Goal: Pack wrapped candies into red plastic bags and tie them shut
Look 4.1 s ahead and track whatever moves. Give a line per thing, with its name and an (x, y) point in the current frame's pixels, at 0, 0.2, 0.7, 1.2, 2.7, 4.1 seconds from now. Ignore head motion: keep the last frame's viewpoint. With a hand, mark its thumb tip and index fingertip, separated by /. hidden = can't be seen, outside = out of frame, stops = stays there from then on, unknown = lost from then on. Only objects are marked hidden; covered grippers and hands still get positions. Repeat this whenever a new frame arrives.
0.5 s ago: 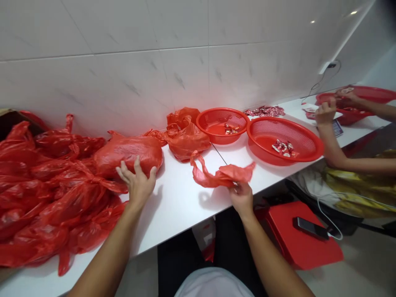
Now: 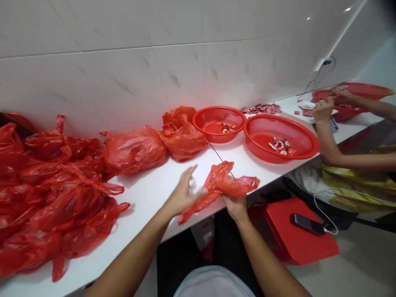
thin red plastic bag: (218, 186) (213, 189) (203, 188) (220, 189) (215, 180) (213, 201)
large red plastic colander: (280, 138) (280, 138) (280, 138) (280, 138) (280, 138) (248, 142)
bunch of wrapped candies: (280, 146) (280, 146) (280, 146) (280, 146) (280, 146) (250, 154)
left hand: (198, 186)/(193, 165) (206, 200)/(204, 177) (183, 185)/(197, 173) (207, 189)/(211, 183) (199, 189)/(202, 180) (194, 190)/(196, 187)
right hand: (220, 192)/(224, 181) (221, 192)/(229, 177) (230, 191)/(230, 192) (234, 194)/(233, 194) unknown

